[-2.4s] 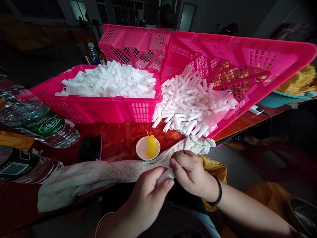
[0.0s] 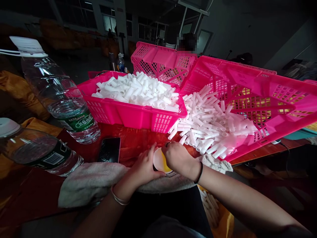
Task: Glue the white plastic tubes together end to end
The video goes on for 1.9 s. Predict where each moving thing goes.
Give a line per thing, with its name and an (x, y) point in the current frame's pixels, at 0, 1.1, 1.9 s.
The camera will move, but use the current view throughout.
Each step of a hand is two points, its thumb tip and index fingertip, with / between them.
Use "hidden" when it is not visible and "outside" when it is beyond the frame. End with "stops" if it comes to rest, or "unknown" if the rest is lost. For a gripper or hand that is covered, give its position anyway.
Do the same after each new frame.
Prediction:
right hand: (165, 153)/(164, 157) (180, 145)/(180, 148) (175, 146)/(174, 152)

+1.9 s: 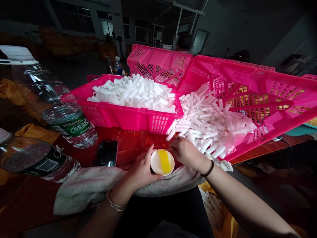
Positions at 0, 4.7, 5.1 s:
small white bowl: (162, 163) (143, 170) (143, 170)
handful of white plastic tubes: hidden (145, 90) (122, 100)
left hand: (160, 177)/(154, 144) (146, 84)/(143, 83) (115, 107)/(112, 97)
right hand: (172, 148)/(172, 153) (147, 90)/(150, 86) (133, 103)/(139, 90)

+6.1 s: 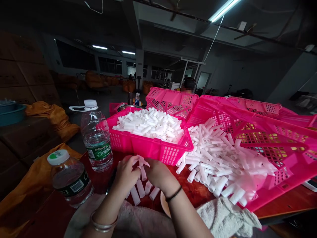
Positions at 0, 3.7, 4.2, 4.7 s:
handful of white plastic tubes: hidden hidden (156, 116) (134, 155)

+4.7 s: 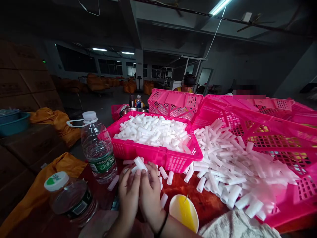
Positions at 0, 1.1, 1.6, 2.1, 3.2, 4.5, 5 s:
handful of white plastic tubes: (139, 167) (153, 179) (153, 179) hidden hidden hidden hidden
handful of white plastic tubes: hidden (162, 131) (162, 130) (163, 130) (143, 174) (158, 181) hidden
left hand: (138, 171)/(137, 168) (158, 122)/(155, 121) (161, 117)/(159, 116) (165, 115)/(164, 115) (141, 178)/(142, 172) (171, 208)/(174, 202) (178, 208)/(175, 200)

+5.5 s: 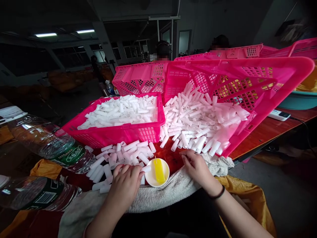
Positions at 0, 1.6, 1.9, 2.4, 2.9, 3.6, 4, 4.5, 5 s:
wide white plastic tube: (145, 169) (132, 201) (133, 200) (135, 199) (136, 197) (136, 201) (132, 199) (125, 204) (107, 218)
narrow white plastic tube: hidden (177, 163) (175, 164) (176, 164) (177, 164) (178, 163) (178, 162) (179, 163) (182, 159)
left hand: (142, 172)/(141, 173) (120, 217)/(132, 203) unknown
right hand: (183, 156)/(178, 155) (179, 162)/(180, 161) (177, 164)/(178, 161) unknown

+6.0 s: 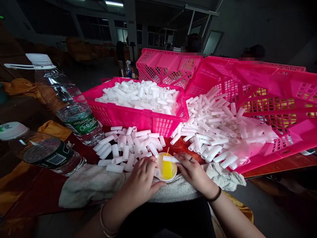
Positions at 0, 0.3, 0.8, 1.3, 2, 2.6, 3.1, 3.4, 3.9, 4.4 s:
wide white plastic tube: (156, 172) (156, 166) (154, 166) (154, 166) (154, 167) (154, 167) (168, 171) (179, 184) (232, 233) hidden
narrow white plastic tube: (171, 159) (173, 161) (172, 161) (172, 162) (174, 162) (178, 163) (188, 172) (191, 185) (257, 235) hidden
left hand: (165, 181)/(158, 170) (164, 185)/(158, 162) (166, 183)/(158, 161) (167, 184)/(158, 160) (167, 183)/(158, 161) (166, 183)/(158, 163) (166, 173)/(171, 167) (176, 186)/(179, 179) (184, 214)/(184, 187) (145, 165)/(149, 160)
right hand: (178, 164)/(172, 154) (177, 165)/(172, 154) (177, 164)/(175, 156) (178, 165)/(173, 161) (180, 164)/(178, 154) (184, 167)/(180, 163) (192, 179)/(190, 171) (193, 183)/(189, 179) (255, 223)/outside (198, 139)/(197, 137)

